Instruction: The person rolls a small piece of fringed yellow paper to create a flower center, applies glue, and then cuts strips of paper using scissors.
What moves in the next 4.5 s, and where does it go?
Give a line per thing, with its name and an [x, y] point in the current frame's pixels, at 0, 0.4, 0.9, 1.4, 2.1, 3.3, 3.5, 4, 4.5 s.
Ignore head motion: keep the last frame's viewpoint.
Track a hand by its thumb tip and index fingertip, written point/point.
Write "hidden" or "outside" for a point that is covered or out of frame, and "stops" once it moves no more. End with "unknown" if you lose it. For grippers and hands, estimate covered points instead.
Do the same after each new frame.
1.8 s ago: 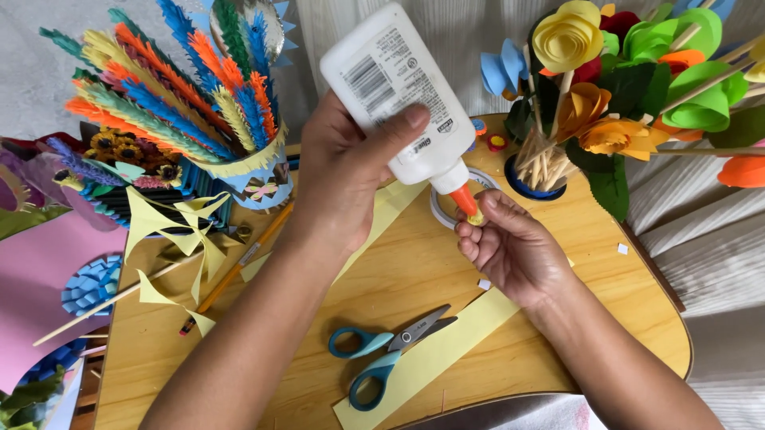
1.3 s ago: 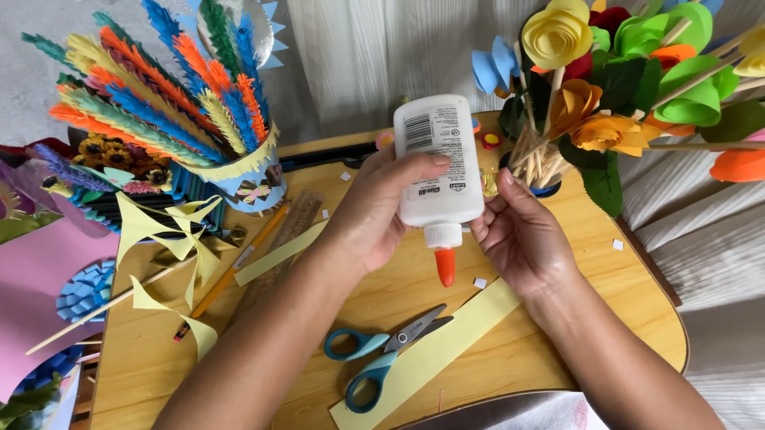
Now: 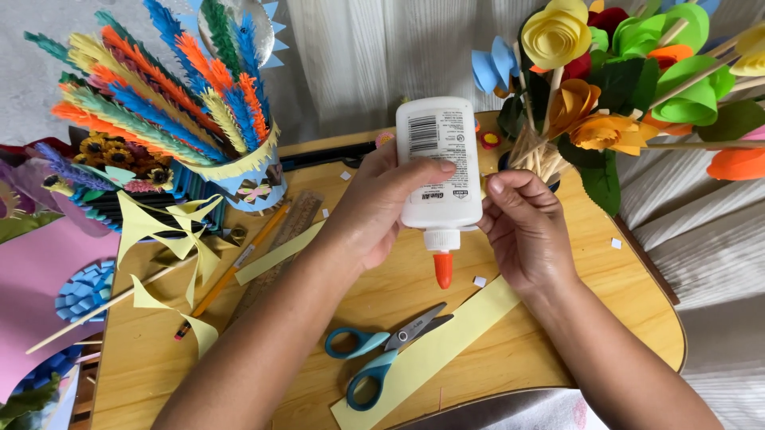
white glue bottle with orange tip: [439, 173] [440, 179] [391, 127] [388, 113] [383, 116] [373, 107] [337, 91] [365, 112] [393, 114]
small fringed yellow paper roll: [484, 186] [476, 194] [466, 203] [460, 212] [461, 212] [460, 210] [460, 209] [450, 220] [454, 217]
left hand: [461, 164]/[453, 144] [470, 177]/[459, 155] [425, 123]/[405, 106] [422, 126]/[396, 95] [433, 130]/[404, 93] [434, 131]/[396, 66] [399, 104]/[360, 58] [421, 121]/[395, 91] [444, 137]/[412, 92]
right hand: [494, 181]/[496, 183] [480, 187]/[488, 183] [476, 197]/[478, 195] [469, 205]/[473, 201] [469, 202]/[475, 197] [471, 201]/[474, 197] [472, 201]/[474, 196] [462, 210]/[463, 207] [464, 208]/[465, 207]

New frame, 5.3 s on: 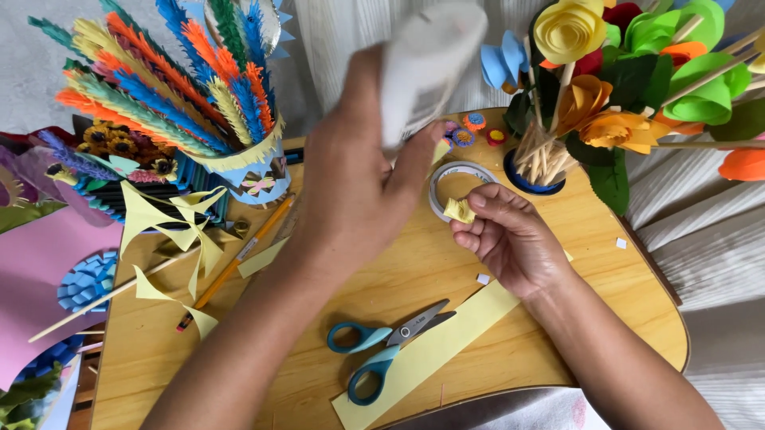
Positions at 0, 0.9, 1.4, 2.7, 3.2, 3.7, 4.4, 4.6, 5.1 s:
white glue bottle with orange tip: [424, 74] [369, 128] [348, 136] stops
small fringed yellow paper roll: [460, 211] [456, 208] [455, 211] hidden [460, 210] [460, 210] [469, 199] [472, 200] [472, 206]
left hand: [443, 122]/[407, 63] [342, 162]/[341, 167] [341, 155]/[345, 153] [450, 225]/[451, 219] [460, 201]/[453, 207] [461, 210]/[466, 200] [451, 188]/[445, 208] [460, 186]/[451, 206] [466, 210]/[475, 197]
right hand: [473, 202]/[475, 200] [468, 199]/[468, 199] [464, 203]/[465, 197] [456, 220]/[452, 178] [460, 221]/[452, 173] [465, 217]/[451, 168] [465, 209]/[461, 161] [468, 211]/[458, 162] [475, 213]/[457, 163]

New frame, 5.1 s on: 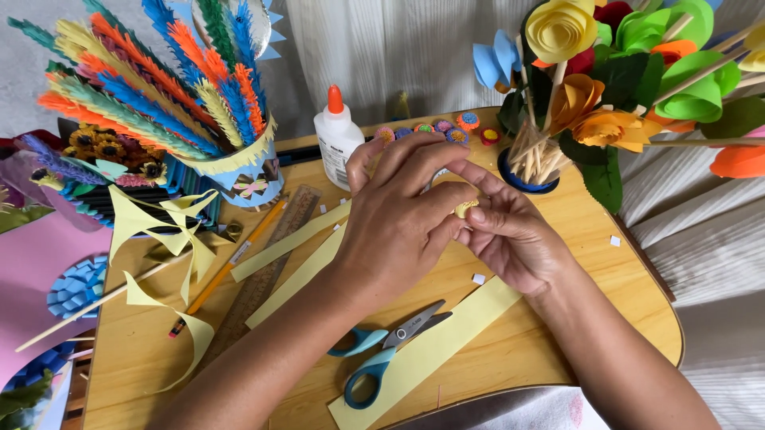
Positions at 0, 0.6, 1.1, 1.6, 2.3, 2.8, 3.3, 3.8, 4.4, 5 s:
left hand: [460, 213]/[468, 199] [451, 186]/[448, 206] [451, 186]/[446, 205] [457, 198]/[459, 202] [463, 210]/[468, 202] [458, 200]/[455, 207] [449, 193]/[453, 209] [451, 200]/[450, 187] [447, 210]/[457, 187] [444, 209]/[455, 186]
right hand: [469, 215]/[451, 164] [462, 210]/[458, 157] [463, 210]/[467, 156] [466, 211]/[451, 160] [466, 218]/[447, 164] [459, 217]/[446, 162] [461, 215]/[453, 163] [462, 208]/[510, 150] stops

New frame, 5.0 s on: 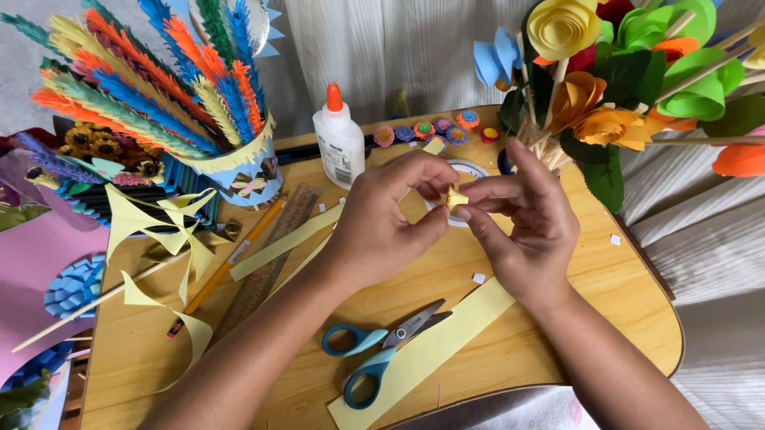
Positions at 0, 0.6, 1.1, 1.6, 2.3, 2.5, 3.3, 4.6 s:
small fringed yellow paper roll: [455, 199] [453, 201] [447, 198] [444, 206] [446, 199] [454, 193] [441, 195] [440, 203]
left hand: [444, 206]/[455, 183] [452, 207]/[453, 187] [441, 201]/[441, 180] [441, 212]/[438, 182] [444, 206]/[443, 171] [436, 210]/[444, 168] [435, 205]/[444, 187] [439, 205]/[440, 187]
right hand: [461, 213]/[515, 145] [460, 214]/[511, 137] [449, 224]/[496, 142] [448, 221]/[490, 158] [447, 216]/[454, 197] [457, 206]/[463, 192] [458, 196]/[450, 186] [448, 198]/[446, 191]

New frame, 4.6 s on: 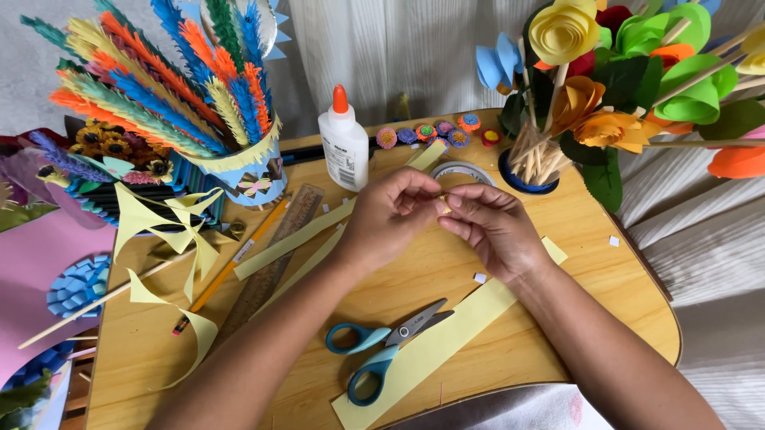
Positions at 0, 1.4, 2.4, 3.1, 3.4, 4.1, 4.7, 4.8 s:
small fringed yellow paper roll: [441, 203] [439, 208] [457, 195] stops
wide yellow paper strip: [325, 248] [325, 248] [325, 248] [353, 237] [357, 237] [401, 181] [407, 177] [409, 175]
left hand: [440, 206]/[442, 188] [439, 215]/[434, 196] [425, 200]/[422, 186] [349, 207]/[358, 205] [357, 204]/[357, 205] [376, 227]/[375, 229] [374, 221]/[370, 221] [387, 240]/[374, 225]
right hand: [449, 199]/[447, 192] [449, 202]/[445, 198] [461, 197]/[462, 184] [475, 190]/[471, 179] [465, 191]/[457, 182] [451, 216]/[451, 171] [418, 249]/[409, 223] [394, 300]/[379, 260]

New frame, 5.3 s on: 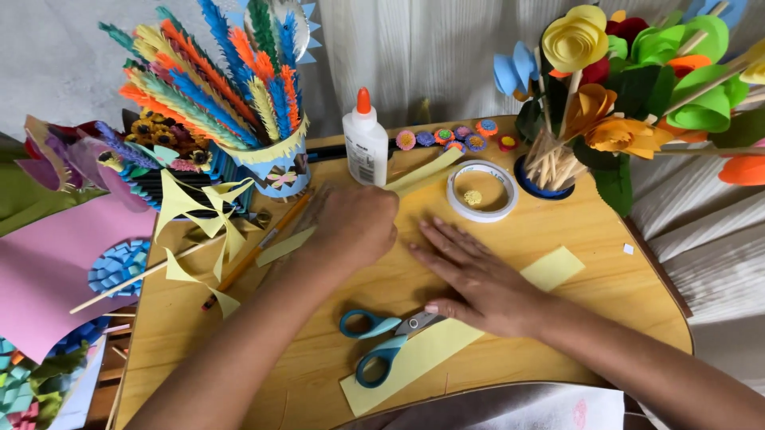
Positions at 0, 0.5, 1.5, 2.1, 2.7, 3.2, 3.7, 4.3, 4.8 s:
wide yellow paper strip: [421, 177] [442, 242] [445, 263] [435, 253] [437, 240] [431, 243] [428, 247] stops
left hand: [387, 223]/[381, 222] [410, 263]/[415, 261] [401, 272]/[392, 235] [386, 253]/[389, 253] [392, 232]/[396, 220] [384, 229]/[380, 239] [379, 232]/[375, 245] [381, 237]/[387, 249] [376, 234]/[389, 245]
right hand: [426, 309]/[409, 251] [464, 284]/[470, 267] [496, 269]/[485, 247] [441, 269]/[425, 237] [461, 247]/[445, 227] [460, 247]/[446, 235] [465, 251]/[443, 248] stops

